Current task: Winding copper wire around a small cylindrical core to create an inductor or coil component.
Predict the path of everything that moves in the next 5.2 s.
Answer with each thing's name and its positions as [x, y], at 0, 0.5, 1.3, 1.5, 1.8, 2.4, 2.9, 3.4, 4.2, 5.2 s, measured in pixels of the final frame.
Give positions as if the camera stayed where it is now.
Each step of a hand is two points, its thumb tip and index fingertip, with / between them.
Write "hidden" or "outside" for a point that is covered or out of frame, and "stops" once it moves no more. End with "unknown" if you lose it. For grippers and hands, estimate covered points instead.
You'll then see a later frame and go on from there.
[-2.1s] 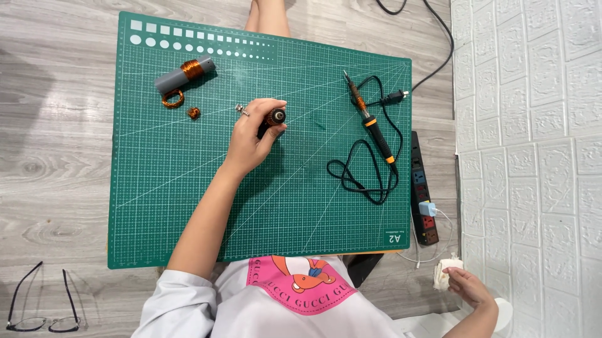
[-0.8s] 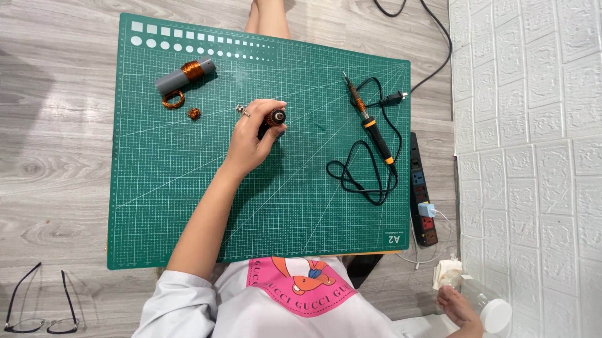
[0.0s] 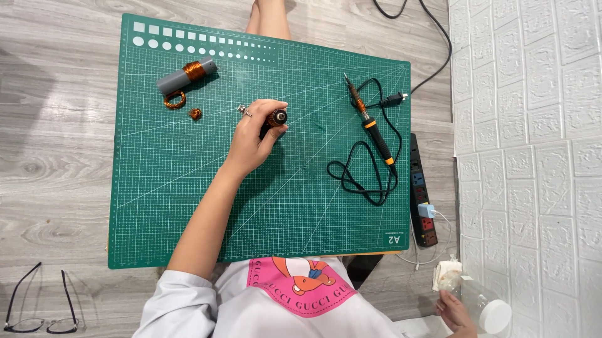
dark-handled tool wound with copper wire: [277, 117] [278, 117] [276, 118] [262, 105] [176, 64] [141, 31] [257, 68] [259, 82] [284, 129] [281, 137]
blue plastic spool: hidden hidden hidden hidden [212, 51] [212, 51] [212, 51] [257, 84] [223, 79] [223, 79]
thin copper wire strand: hidden hidden hidden hidden hidden [182, 52] [240, 81] [287, 103] hidden [294, 147]
left hand: [286, 126]/[284, 104] [286, 126]/[285, 105] [284, 125]/[283, 105] [268, 117]/[266, 96] [199, 72]/[192, 49] [162, 34]/outside [264, 73]/[262, 64] [277, 90]/[273, 72] [294, 131]/[288, 130] [289, 145]/[287, 135]
right hand: [442, 294]/[438, 292] [441, 293]/[438, 296] [410, 282]/[409, 284] [435, 259]/[434, 260] [479, 197]/[472, 202] [472, 125]/[471, 123] [323, 115]/[315, 95] [247, 118]/[248, 87] [306, 133]/[292, 131] [298, 145]/[294, 148]

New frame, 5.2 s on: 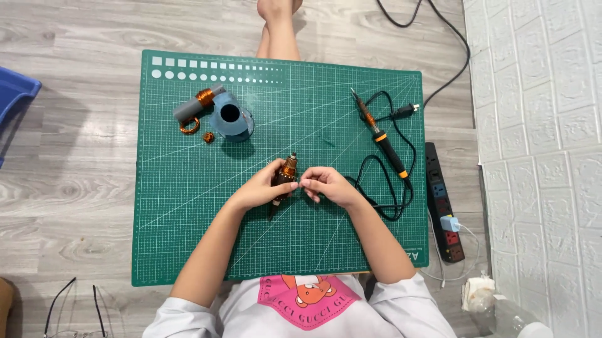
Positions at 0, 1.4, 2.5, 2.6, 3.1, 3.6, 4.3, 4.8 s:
dark-handled tool wound with copper wire: [287, 175] [271, 174] [289, 170] [291, 172] [272, 157] [272, 173] [265, 170] [257, 164]
thin copper wire strand: [300, 183] hidden [304, 176] [305, 170] [302, 155] [319, 153] [339, 148] [348, 146]
left hand: [294, 183]/[293, 171] [273, 167]/[283, 167] [295, 182]/[295, 171] [294, 183]/[295, 171] [283, 173]/[282, 153] [279, 178]/[277, 168] [275, 175]/[272, 172] [268, 164]/[266, 165]
right hand: [304, 181]/[301, 184] [293, 96]/[304, 70] [311, 164]/[307, 178] [315, 159]/[308, 174] [322, 149]/[319, 157] [357, 138]/[349, 143] [403, 132]/[391, 135] [440, 136]/[427, 137]

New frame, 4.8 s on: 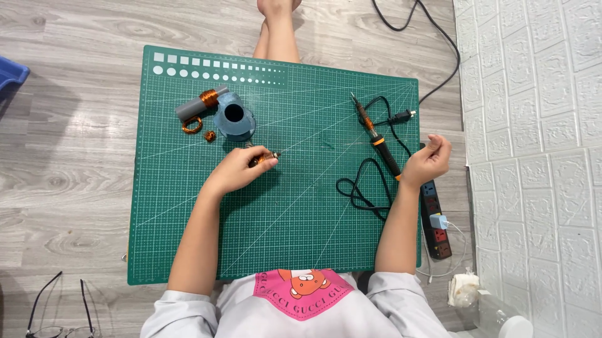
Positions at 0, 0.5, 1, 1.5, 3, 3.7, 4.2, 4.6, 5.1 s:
dark-handled tool wound with copper wire: [262, 160] [254, 152] [264, 153] [274, 157] [270, 155] [272, 158] [276, 166] [256, 166] [270, 169]
thin copper wire strand: [353, 144] hidden hidden hidden [330, 144] [351, 147] [355, 146] [339, 153] [319, 160]
left hand: [274, 160]/[271, 161] [264, 150]/[265, 161] [273, 149]/[275, 159] [285, 159]/[283, 159] [283, 152]/[278, 155] [284, 154]/[284, 162] [282, 153]/[284, 167] [256, 139]/[273, 158] [269, 142]/[285, 161]
right hand: [442, 136]/[429, 138] [464, 158]/[452, 161] [469, 221]/[469, 234] [293, 175]/[296, 151] [370, 139]/[370, 139] [443, 138]/[440, 138] [459, 141]/[456, 142] [452, 139]/[452, 142] [425, 141]/[422, 135]

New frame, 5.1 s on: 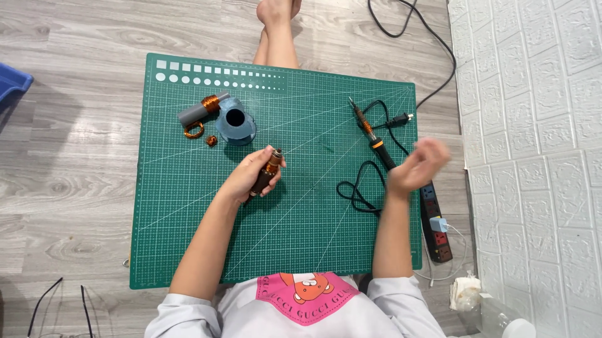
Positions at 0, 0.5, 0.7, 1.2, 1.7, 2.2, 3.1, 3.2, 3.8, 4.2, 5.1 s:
dark-handled tool wound with copper wire: [269, 171] [280, 179] [280, 180] [281, 181] [277, 162] [274, 164] [279, 170] [282, 175] [269, 160] [252, 156] [272, 157]
thin copper wire strand: [317, 162] [298, 170] [299, 168] [303, 167] [309, 171] [338, 151] [350, 159] [353, 160] [347, 163] [339, 163] [306, 151]
left hand: [268, 145]/[283, 164] [285, 156]/[294, 175] [287, 157]/[295, 176] [295, 171]/[290, 182] [286, 155]/[286, 165] [288, 167]/[284, 168] [291, 171]/[286, 169] [293, 178]/[289, 174] [280, 151]/[283, 159] [261, 141]/[267, 147] [282, 153]/[283, 156]
right hand: [420, 141]/[417, 136] [304, 171]/[298, 151] [301, 167]/[299, 171] [308, 164]/[310, 174] [321, 170]/[328, 178] [380, 147]/[380, 160] [440, 154]/[428, 157] [447, 153]/[436, 156] [482, 166]/[469, 161] [504, 184]/[494, 174] [355, 152]/[348, 148]

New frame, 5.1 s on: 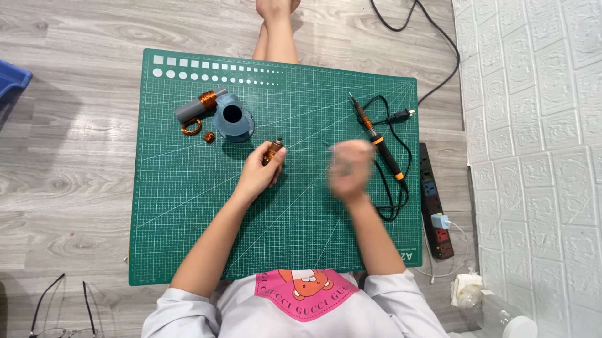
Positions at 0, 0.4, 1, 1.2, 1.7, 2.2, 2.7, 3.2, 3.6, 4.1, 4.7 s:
dark-handled tool wound with copper wire: [272, 154] [283, 160] [288, 170] [281, 160] [279, 159] [282, 169] [278, 160] [275, 157] [271, 152] [269, 149] [260, 144]
thin copper wire strand: [306, 148] [295, 162] [322, 156] [330, 142] [342, 141] [346, 150] [350, 146] [352, 147] [352, 142] [347, 144] hidden
left hand: [282, 150]/[283, 153] [296, 170]/[287, 151] [291, 184]/[289, 163] [289, 171]/[284, 153] [288, 166]/[280, 152] [288, 177]/[286, 160] [287, 166]/[281, 151] [286, 163]/[283, 151] [280, 154]/[278, 142] [275, 148]/[278, 141] [266, 144]/[269, 135]
right hand: [356, 149]/[348, 144] [294, 169]/[294, 157] [338, 141]/[337, 146] [364, 133]/[362, 136] [390, 131]/[388, 134] [412, 138]/[410, 140] [444, 141]/[443, 140] [481, 152]/[476, 152] [474, 151]/[471, 150] [472, 152]/[469, 150] [491, 173]/[470, 173]

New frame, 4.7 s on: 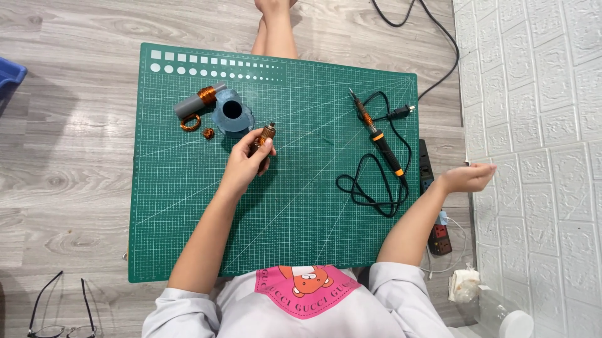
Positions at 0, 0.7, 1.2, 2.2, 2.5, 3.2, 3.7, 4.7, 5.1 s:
dark-handled tool wound with copper wire: [263, 140] [286, 155] [301, 166] [273, 145] [264, 142] [263, 141] [260, 138] [261, 140] [275, 147]
thin copper wire strand: hidden hidden hidden [302, 148] [309, 140] [341, 141] hidden hidden hidden
left hand: [269, 141]/[272, 131] [297, 158]/[293, 140] [307, 172]/[308, 153] [281, 145]/[281, 136] [273, 140]/[273, 131] [269, 139]/[272, 131] [265, 136]/[269, 129] [271, 140]/[273, 129] [286, 148]/[281, 137]
right hand: [496, 171]/[474, 172] [316, 179]/[306, 173] [325, 161]/[318, 132] [344, 143]/[318, 148] [367, 138]/[335, 138] [486, 149]/[467, 134] [489, 167]/[478, 156] [444, 246]/[436, 278] [324, 181]/[321, 165]

